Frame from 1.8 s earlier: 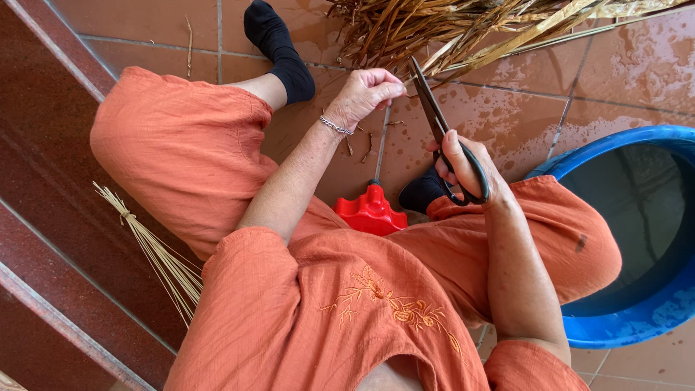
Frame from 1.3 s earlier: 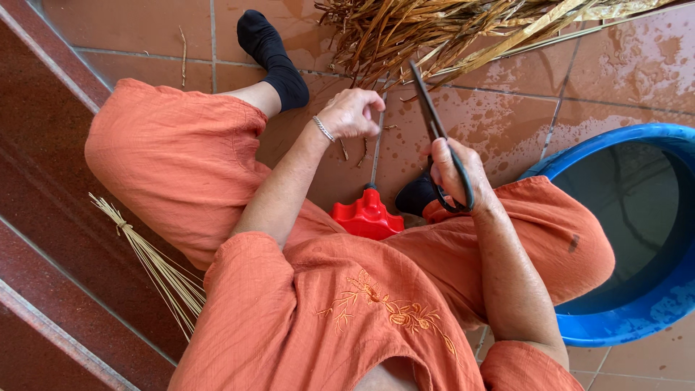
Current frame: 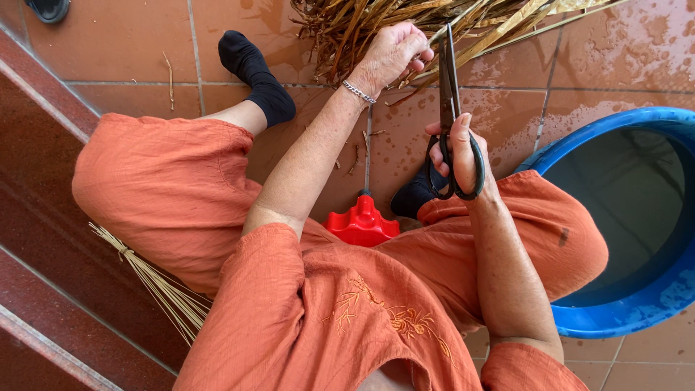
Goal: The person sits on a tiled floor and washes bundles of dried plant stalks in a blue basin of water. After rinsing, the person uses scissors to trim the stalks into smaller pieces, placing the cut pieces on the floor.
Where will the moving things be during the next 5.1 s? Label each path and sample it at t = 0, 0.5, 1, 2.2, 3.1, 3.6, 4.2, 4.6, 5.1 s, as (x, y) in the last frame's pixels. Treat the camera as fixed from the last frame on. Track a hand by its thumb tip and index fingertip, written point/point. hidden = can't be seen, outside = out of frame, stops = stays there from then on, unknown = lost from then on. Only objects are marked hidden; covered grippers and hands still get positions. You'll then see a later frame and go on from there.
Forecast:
black-handled scissors: (450, 117) (467, 110) (452, 124) (462, 123) (469, 113) (479, 124) (448, 141) (495, 127) (514, 103)
left hand: (424, 38)/(426, 48) (422, 85)/(419, 86) (368, 87)/(366, 78) (423, 48)/(421, 53) (418, 56)/(417, 58) (403, 108)/(399, 106) (405, 93)/(408, 103) (388, 100)/(371, 113) (350, 95)/(350, 92)
right hand: (468, 113)/(432, 132) (481, 102)/(444, 121) (466, 111)/(433, 136) (477, 121)/(440, 135) (490, 106)/(447, 123) (496, 119)/(457, 131) (460, 142)/(430, 157) (511, 129)/(468, 135) (494, 119)/(479, 104)

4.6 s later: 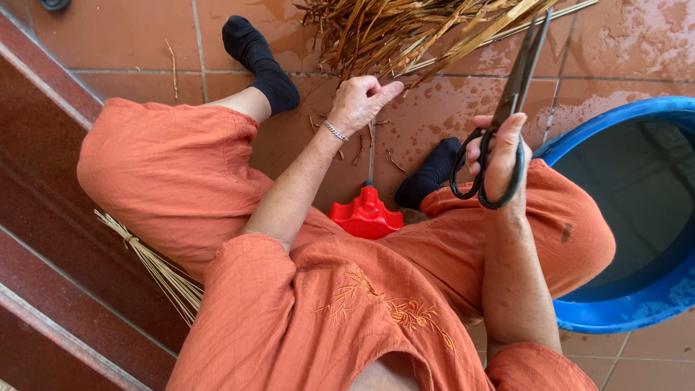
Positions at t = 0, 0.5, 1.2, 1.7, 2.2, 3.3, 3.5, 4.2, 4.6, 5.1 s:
black-handled scissors: (504, 115) (524, 88) (411, 132) (404, 118) (416, 111) (400, 131) (398, 135) (393, 133) (398, 130) (420, 123)
dried plant stalk: hidden hidden (404, 59) (420, 49) hidden hidden hidden hidden hidden hidden
dried plant stalk: hidden hidden hidden hidden hidden (408, 50) (402, 56) (402, 67) hidden hidden
left hand: (394, 88)/(377, 101) (356, 82)/(356, 79) (371, 62)/(374, 60) (374, 80)/(377, 84) (369, 101)/(371, 101) (369, 80)/(371, 77) (362, 88)/(369, 80) (371, 97)/(369, 97) (363, 119)/(365, 115) (357, 89)/(358, 78)
right hand: (521, 117)/(476, 124) (503, 105)/(488, 90) (421, 141)/(392, 144) (415, 114)/(388, 125) (424, 113)/(399, 122) (406, 134)/(387, 145) (403, 139)/(384, 152) (398, 138)/(380, 152) (403, 137)/(384, 145) (417, 134)/(406, 128)

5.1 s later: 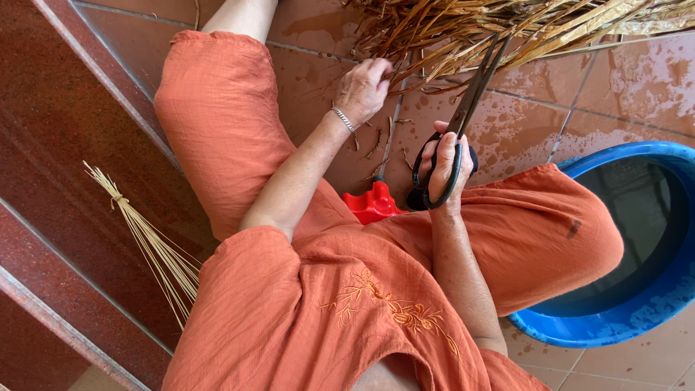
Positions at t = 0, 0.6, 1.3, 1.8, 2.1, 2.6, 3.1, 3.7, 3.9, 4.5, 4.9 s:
black-handled scissors: (456, 125) (420, 135) (447, 121) (435, 142) (412, 156) (406, 131) (424, 124) (443, 113) (450, 113) (447, 110) (436, 110)
dried plant stalk: hidden (437, 51) (437, 61) (421, 60) (416, 59) (423, 62) hidden hidden hidden hidden hidden
left hand: (386, 81)/(389, 70) (397, 68)/(396, 71) (353, 101)/(361, 78) (379, 89)/(381, 89) (369, 80)/(371, 80) (374, 96)/(371, 96) (371, 71)/(371, 74) (429, 38)/(429, 40) (418, 60)/(419, 60) (419, 34)/(409, 32) (391, 45)/(394, 42)
right hand: (453, 135)/(438, 127) (429, 139)/(402, 149) (452, 130)/(425, 137) (445, 150)/(417, 152) (421, 161)/(401, 171) (414, 133)/(392, 147) (422, 133)/(406, 142) (448, 123)/(424, 125) (453, 124)/(429, 124) (461, 111)/(426, 121) (442, 118)/(416, 122)

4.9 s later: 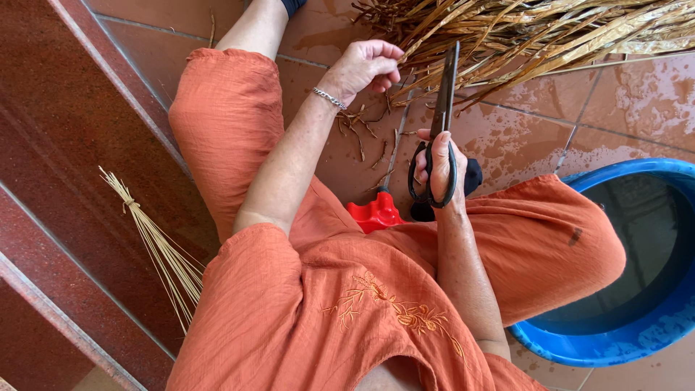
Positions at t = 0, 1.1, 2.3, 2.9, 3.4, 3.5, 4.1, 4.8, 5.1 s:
black-handled scissors: (441, 125) (443, 127) (410, 129) (456, 137) (469, 146) (476, 146) (469, 128) (459, 120) (455, 131)
pile of dried plant stalks: (500, 35) (500, 35) (500, 35) (500, 35) (544, 18) (544, 17) (509, 31) stops
left hand: (397, 61)/(400, 58) (385, 79)/(385, 73) (381, 87)/(372, 72) (406, 58)/(410, 63) (481, 21)/outside (488, 25)/outside (444, 81)/(457, 71) (443, 61)/(438, 50) (427, 44)/(430, 34)
right hand: (446, 133)/(421, 136) (456, 125)/(420, 140) (412, 138)/(396, 148) (459, 148)/(432, 144) (475, 154)/(444, 146) (481, 154)/(450, 145) (480, 133)/(444, 132) (464, 126)/(436, 130) (467, 132)/(432, 137)

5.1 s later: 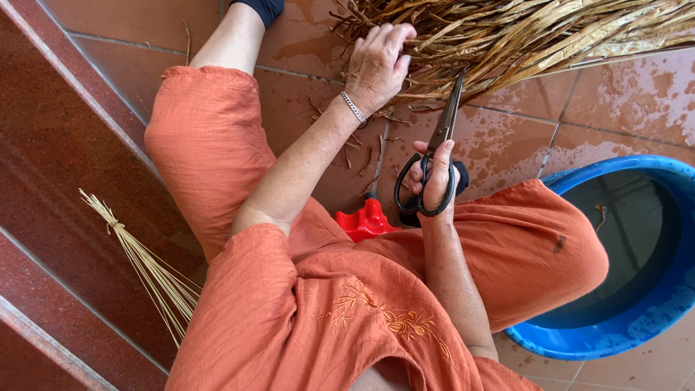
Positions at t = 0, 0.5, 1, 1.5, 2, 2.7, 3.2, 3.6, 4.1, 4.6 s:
black-handled scissors: (439, 141) (440, 142) (442, 127) (451, 128) (429, 136) (432, 147) (420, 144) (413, 135) (422, 137) (418, 154)
left hand: (408, 53)/(410, 44) (421, 61)/(421, 62) (415, 89)/(413, 86) (380, 117)/(382, 118) (394, 60)/(395, 45) (401, 89)/(403, 89) (407, 74)/(402, 74) (401, 79)/(397, 79) (395, 78)/(393, 79) (394, 83)/(399, 77)
right hand: (451, 143)/(417, 147) (451, 148)/(418, 148) (458, 134)/(421, 132) (460, 135)/(426, 139) (440, 138)/(409, 148) (440, 155)/(412, 151) (429, 152)/(402, 149) (420, 143)/(399, 142) (420, 145)/(405, 147) (427, 163)/(399, 160)

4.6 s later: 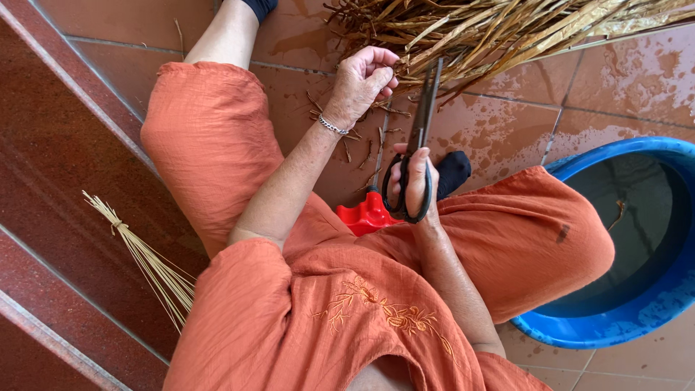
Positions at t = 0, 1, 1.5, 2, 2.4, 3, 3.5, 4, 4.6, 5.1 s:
black-handled scissors: (417, 141) (440, 132) (436, 135) (441, 136) (425, 133) (419, 133) (419, 131) (414, 135) stops
dried plant stalk: hidden hidden hidden (461, 41) (456, 41) (444, 50) (441, 53) hidden hidden hidden
dried plant stalk: hidden hidden hidden hidden hidden hidden hidden hidden (414, 62) (408, 81)
left hand: (390, 70)/(395, 63) (427, 87)/(424, 88) (443, 39)/(443, 29) (429, 59)/(430, 58) (419, 62)/(415, 67) (407, 73)/(404, 78) (402, 81)/(399, 83) (351, 81)/(354, 86) (389, 74)/(383, 73) (390, 95)/(388, 95)
right hand: (426, 150)/(398, 149) (455, 134)/(416, 141) (448, 138)/(412, 144) (451, 142)/(415, 143) (438, 139)/(406, 137) (426, 140)/(399, 147) (435, 135)/(401, 141) (429, 132)/(395, 146) (423, 146)/(394, 149) (423, 142)/(392, 151)

